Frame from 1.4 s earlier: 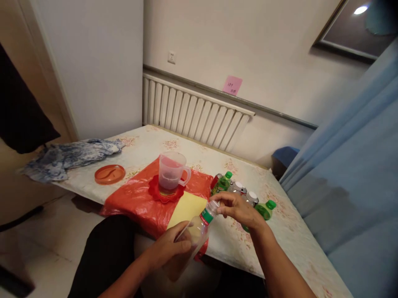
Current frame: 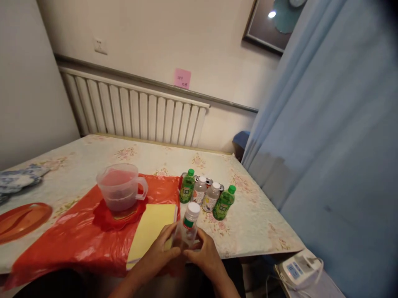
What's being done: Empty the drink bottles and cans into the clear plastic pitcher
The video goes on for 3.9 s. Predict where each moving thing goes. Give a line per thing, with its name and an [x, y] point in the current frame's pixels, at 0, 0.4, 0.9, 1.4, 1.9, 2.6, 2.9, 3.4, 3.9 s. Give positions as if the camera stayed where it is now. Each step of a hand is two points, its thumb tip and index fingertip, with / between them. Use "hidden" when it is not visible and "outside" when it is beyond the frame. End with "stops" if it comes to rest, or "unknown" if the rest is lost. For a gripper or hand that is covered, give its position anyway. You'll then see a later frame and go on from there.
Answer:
clear plastic bottle with white cap and red-and-white label: [185, 238] [230, 219] [239, 208] stops
left hand: [179, 245]/[180, 222] [170, 223]/[168, 215] [170, 224]/[167, 217] [169, 224]/[167, 218] [169, 224]/[167, 218] [169, 225]/[167, 219] [168, 225]/[167, 219] [166, 224]/[166, 220] [154, 229]/[151, 207]
right hand: [186, 252]/[185, 231] [227, 229]/[231, 222] [236, 214]/[242, 214] [233, 223]/[236, 218] [230, 219]/[236, 216] [228, 218]/[235, 216] [228, 218]/[235, 217] [234, 230]/[238, 226] [181, 224]/[184, 201]

